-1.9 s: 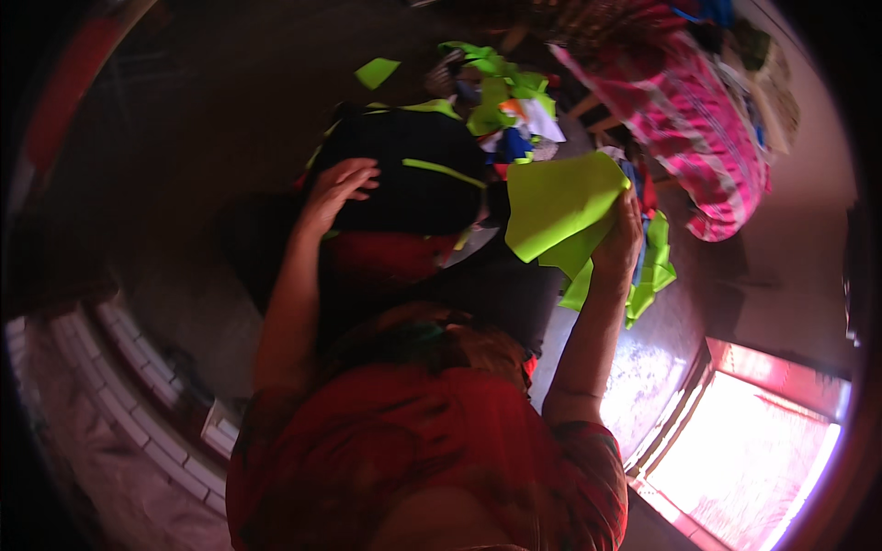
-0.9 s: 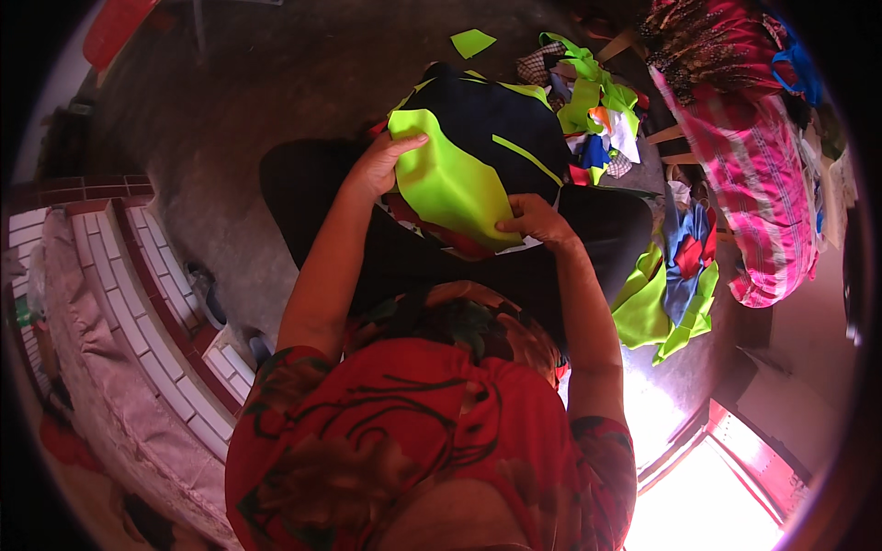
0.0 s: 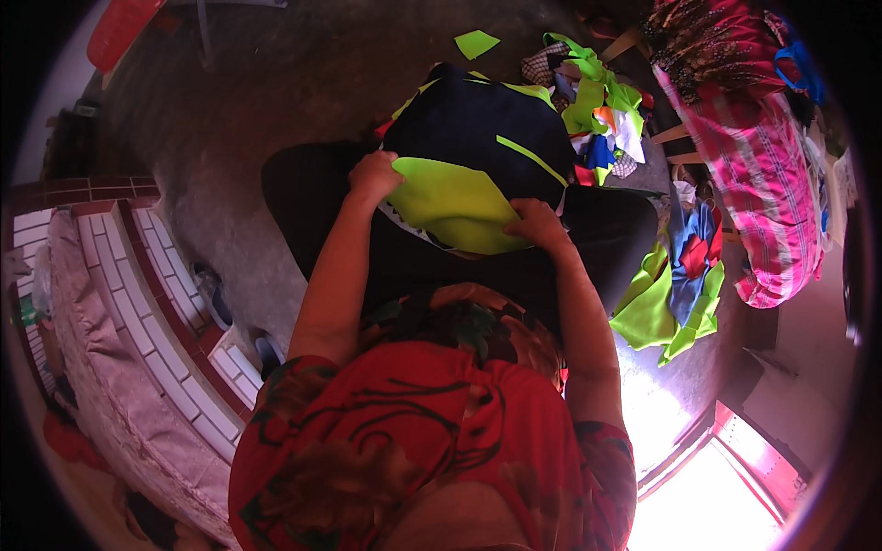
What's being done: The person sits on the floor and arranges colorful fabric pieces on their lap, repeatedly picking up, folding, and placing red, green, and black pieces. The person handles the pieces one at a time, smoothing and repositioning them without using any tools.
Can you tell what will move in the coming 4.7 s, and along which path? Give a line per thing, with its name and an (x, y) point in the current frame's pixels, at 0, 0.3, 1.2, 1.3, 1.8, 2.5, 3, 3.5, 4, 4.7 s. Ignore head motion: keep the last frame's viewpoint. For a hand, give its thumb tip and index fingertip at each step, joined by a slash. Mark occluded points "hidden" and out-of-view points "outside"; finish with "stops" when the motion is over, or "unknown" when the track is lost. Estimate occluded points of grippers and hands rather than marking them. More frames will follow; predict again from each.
tapered neon green fabric piece: (703, 314) (703, 314) (703, 314) (703, 314) (703, 314) (703, 314) (698, 314) (702, 317) (728, 310) (515, 192)
left hand: (400, 181)/(396, 165) (390, 176)/(389, 166) (463, 191)/(464, 178) (459, 190)/(459, 177) (458, 190)/(456, 173) (459, 186)/(456, 174) (460, 182)/(456, 174) (462, 183)/(458, 174) (463, 182)/(459, 174) (470, 172)/(485, 172)
right hand: (507, 231)/(509, 215) (512, 230)/(514, 212) (485, 219)/(495, 204) (482, 217)/(493, 204) (510, 210)/(518, 195) (705, 326)/(712, 320) (692, 316)/(698, 307) (701, 322)/(705, 318) (727, 318)/(732, 313) (606, 188)/(553, 190)

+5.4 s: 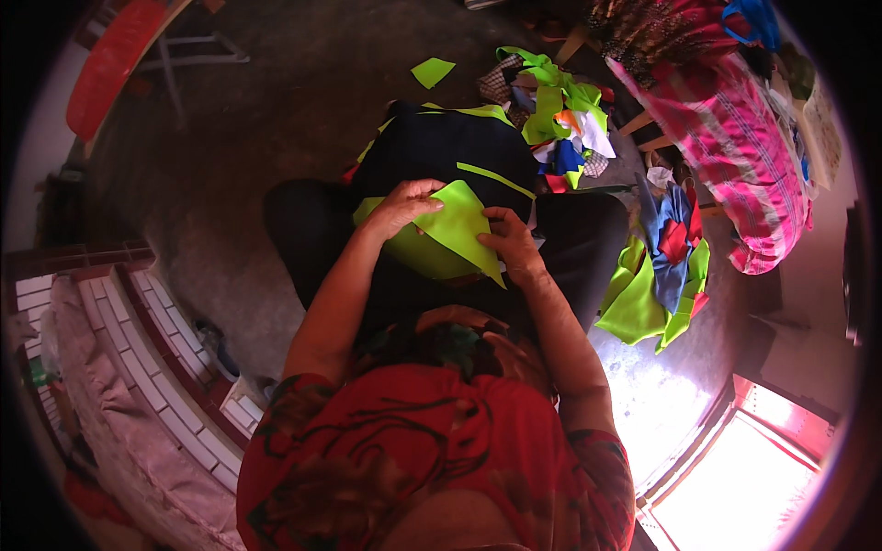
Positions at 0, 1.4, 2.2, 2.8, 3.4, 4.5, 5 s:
tapered neon green fabric piece: (463, 225) (399, 178) (381, 157) stops
angular neon green fabric piece: (633, 307) (633, 307) (633, 307) (628, 303) (624, 301) (575, 215) (483, 179)
left hand: (444, 205)/(451, 194) (376, 169)/(371, 146) (405, 191)/(409, 166) (407, 190)/(410, 165) (409, 190)/(411, 166) stops
right hand: (481, 237)/(484, 212) (480, 228)/(477, 218) (653, 249)/(652, 241) (629, 289)/(658, 290) (633, 291)/(640, 292) (614, 205)/(601, 185) (520, 195)/(516, 195)

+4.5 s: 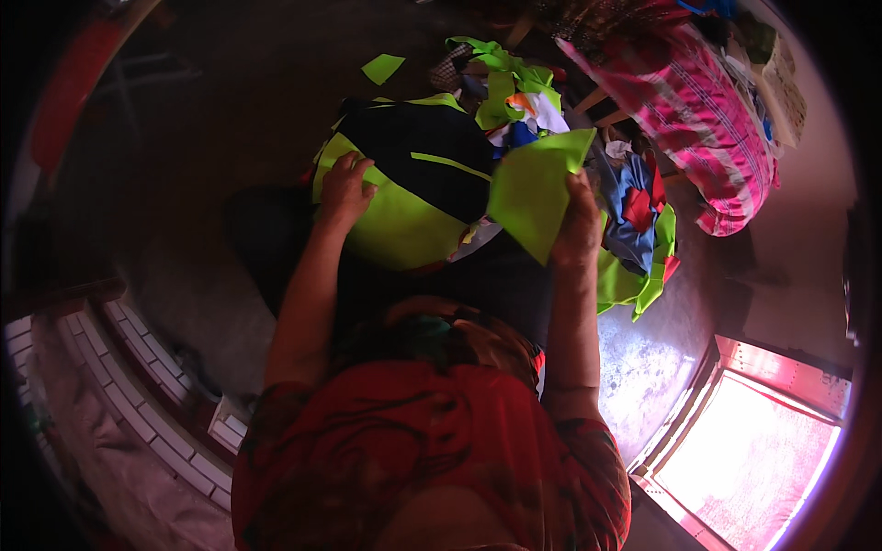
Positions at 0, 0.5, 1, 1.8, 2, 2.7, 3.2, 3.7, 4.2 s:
angular neon green fabric piece: (535, 190) (440, 166) (441, 176) (452, 181) stops
right hand: (574, 176)/(559, 158) (479, 178)/(475, 179) (471, 200)/(470, 182) (482, 202)/(477, 186) (482, 192)/(486, 169) (435, 208)/(435, 173) (583, 212)/(591, 193) (659, 261)/(671, 264) (681, 265)/(676, 267)

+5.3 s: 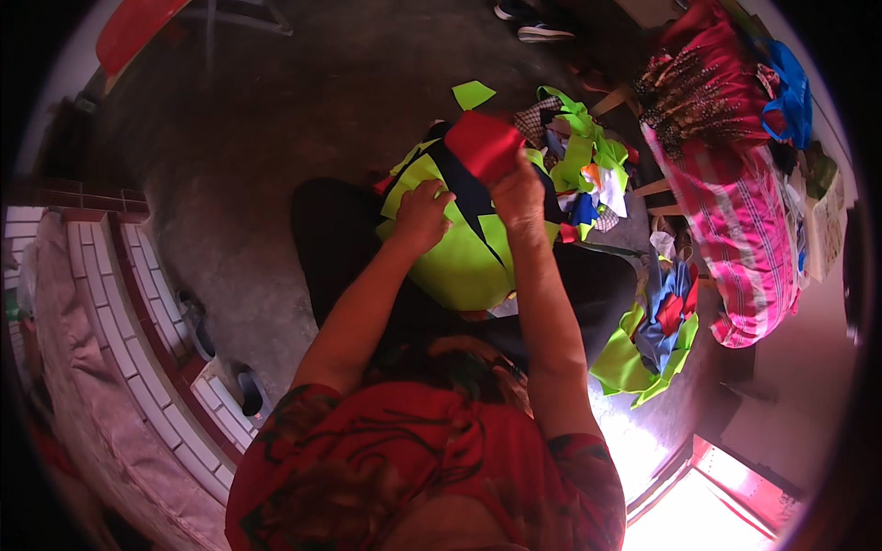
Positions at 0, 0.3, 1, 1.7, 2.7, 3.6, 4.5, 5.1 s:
squarish red fabric piece: (482, 143) (465, 169) stops
rounded red fabric piece: (690, 296) (690, 296) (690, 296) (690, 296) (693, 276) (692, 299) (508, 128) (495, 174)
left hand: (447, 225)/(453, 197) (445, 225)/(451, 196) (436, 219)/(448, 182) (449, 198)/(442, 169) (453, 213)/(457, 181) (456, 217)/(462, 185) (468, 224)/(470, 189) (466, 224)/(469, 189)
right hand: (524, 149)/(505, 138) (488, 179)/(479, 176) (464, 194)/(474, 176) (474, 198)/(498, 175) (684, 298)/(698, 290) (721, 306)/(716, 300) (543, 149)/(536, 147) (515, 187)/(519, 180)

